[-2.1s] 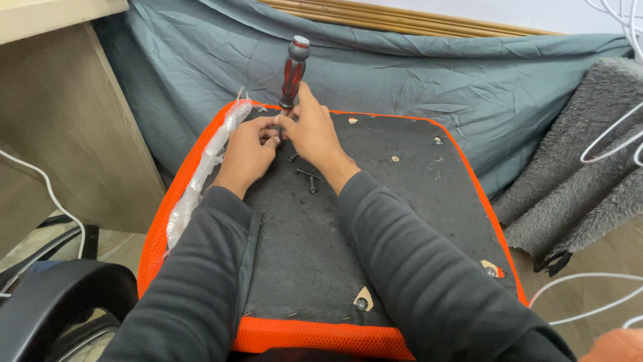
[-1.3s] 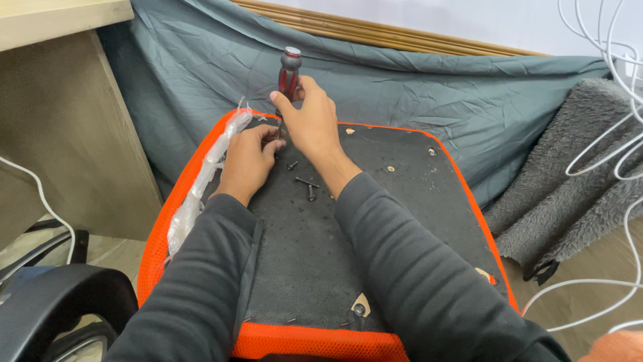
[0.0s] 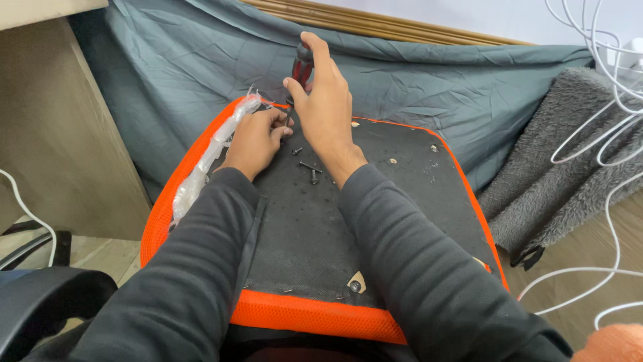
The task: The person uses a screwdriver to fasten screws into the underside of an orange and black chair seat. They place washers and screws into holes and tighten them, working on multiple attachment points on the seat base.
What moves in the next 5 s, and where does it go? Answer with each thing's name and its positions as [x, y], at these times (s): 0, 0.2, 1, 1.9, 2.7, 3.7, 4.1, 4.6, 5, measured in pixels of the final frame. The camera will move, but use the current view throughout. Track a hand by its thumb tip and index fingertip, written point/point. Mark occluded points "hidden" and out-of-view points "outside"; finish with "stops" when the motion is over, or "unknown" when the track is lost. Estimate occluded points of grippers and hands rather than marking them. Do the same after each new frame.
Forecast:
right hand: [289, 84]/[307, 35] [291, 85]/[310, 36] [276, 88]/[297, 31] [288, 70]/[310, 40] [290, 73]/[302, 36] [293, 70]/[306, 35] [282, 64]/[302, 42] stops

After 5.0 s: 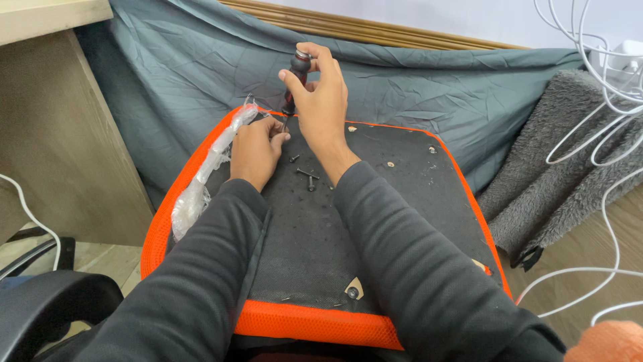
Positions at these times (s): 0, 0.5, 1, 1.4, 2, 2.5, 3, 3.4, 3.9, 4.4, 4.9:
red and black screwdriver: [292, 93] [290, 91] [293, 93] [282, 89] [297, 97] [324, 114] [382, 126] [381, 132] [404, 137] [410, 138] [413, 138]
short black bolt: [294, 158] [294, 158] [294, 158] [294, 158] [294, 158] [294, 158] [294, 158] [293, 155] [308, 163] [323, 170] [337, 178]
left hand: [286, 136]/[283, 132] [287, 136]/[279, 134] [284, 132]/[284, 126] [282, 131]/[274, 130] [285, 142]/[286, 135] [281, 151]/[284, 145] [278, 149]/[282, 141] [292, 149]/[290, 144] [334, 152]/[342, 149] [338, 162]/[342, 154] [327, 139]/[332, 133]
right hand: [282, 73]/[300, 46] [278, 75]/[296, 45] [286, 75]/[300, 49] [282, 79]/[282, 42] [292, 92]/[306, 55] [331, 101]/[361, 79] [404, 123]/[429, 123] [400, 126]/[427, 124] [424, 127]/[448, 133] [432, 125]/[447, 128] [436, 127]/[449, 130]

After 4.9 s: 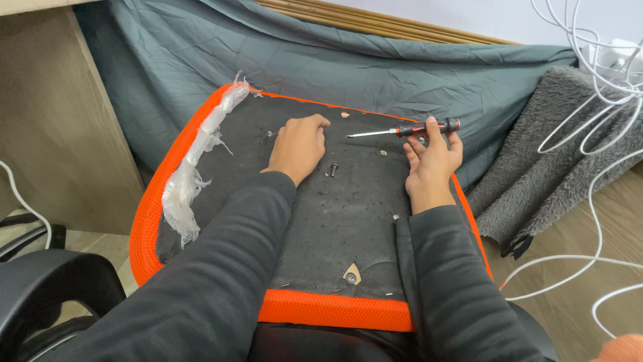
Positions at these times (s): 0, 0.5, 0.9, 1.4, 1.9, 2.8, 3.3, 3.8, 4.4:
red and black screwdriver: [408, 130] [386, 123] [381, 124] [383, 123] [381, 125] [375, 124] [377, 119] [374, 125] [380, 107]
round gray washer: hidden [319, 132] [316, 131] [320, 129] [318, 128] [315, 119] [314, 119] [309, 120] hidden
left hand: [321, 128]/[326, 123] [312, 123]/[317, 117] [313, 127]/[317, 114] [313, 133]/[317, 110] [313, 131]/[311, 106] [314, 125]/[305, 93] [318, 120]/[310, 93] [310, 105]/[295, 85] [357, 163]/[341, 144]
right hand: [431, 118]/[444, 122] [408, 113]/[424, 116] [404, 113]/[421, 116] [405, 113]/[421, 117] [403, 116]/[422, 119] [400, 122]/[423, 117] [399, 112]/[397, 110] [390, 113]/[390, 106] [364, 95]/[371, 87]

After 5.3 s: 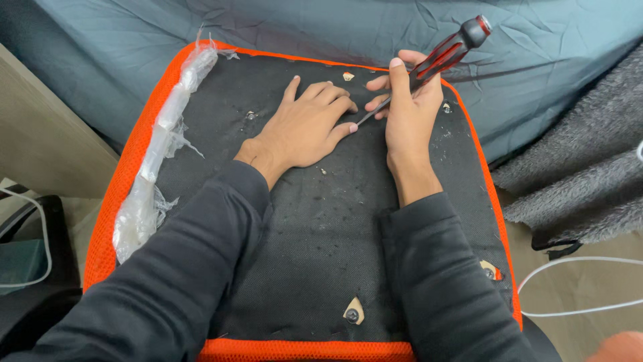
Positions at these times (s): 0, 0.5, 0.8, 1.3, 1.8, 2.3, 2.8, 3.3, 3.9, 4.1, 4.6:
red and black screwdriver: [422, 72] [423, 76] [421, 79] [426, 85] [513, 87] [522, 89] [511, 88] [506, 85] [496, 78] [496, 77] [491, 75]
short black bolt: [338, 175] [338, 175] [308, 140] [312, 140] [277, 128] stops
small metal screw: hidden hidden hidden hidden [388, 133] [405, 127] [405, 130] [413, 129] stops
left hand: [356, 130]/[353, 110] [317, 164]/[274, 94] [318, 150]/[297, 107] [326, 148]/[310, 138] [393, 143]/[393, 130] [401, 135]/[405, 121] [401, 137]/[406, 127] [413, 138]/[407, 128] stops
right hand: [400, 59]/[402, 54] [403, 64]/[403, 58] [402, 62]/[402, 59] [408, 70]/[409, 64] [507, 62]/[506, 59] [523, 62]/[511, 63] [513, 59]/[497, 57] [507, 59]/[498, 55] [481, 66]/[498, 41] [483, 62]/[498, 42] [472, 59]/[500, 35]

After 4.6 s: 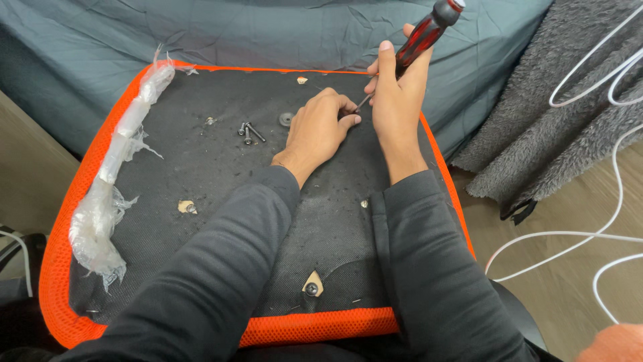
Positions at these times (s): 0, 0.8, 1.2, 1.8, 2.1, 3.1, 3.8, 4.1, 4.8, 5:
red and black screwdriver: [408, 56] [387, 49] [382, 51] [382, 49] [375, 48] [361, 49] [368, 48] stops
left hand: [358, 120]/[353, 114] [354, 113]/[355, 104] [353, 113]/[354, 103] [352, 112]/[354, 103] [357, 111]/[353, 95] [352, 109]/[353, 99] stops
right hand: [386, 45]/[408, 24] [367, 49]/[397, 22] [367, 61]/[399, 19] [373, 50]/[401, 16] [359, 55]/[396, 21] [356, 57]/[374, 29] [362, 54]/[379, 37] [363, 54]/[376, 35] [360, 57]/[381, 37] [362, 56]/[380, 39]

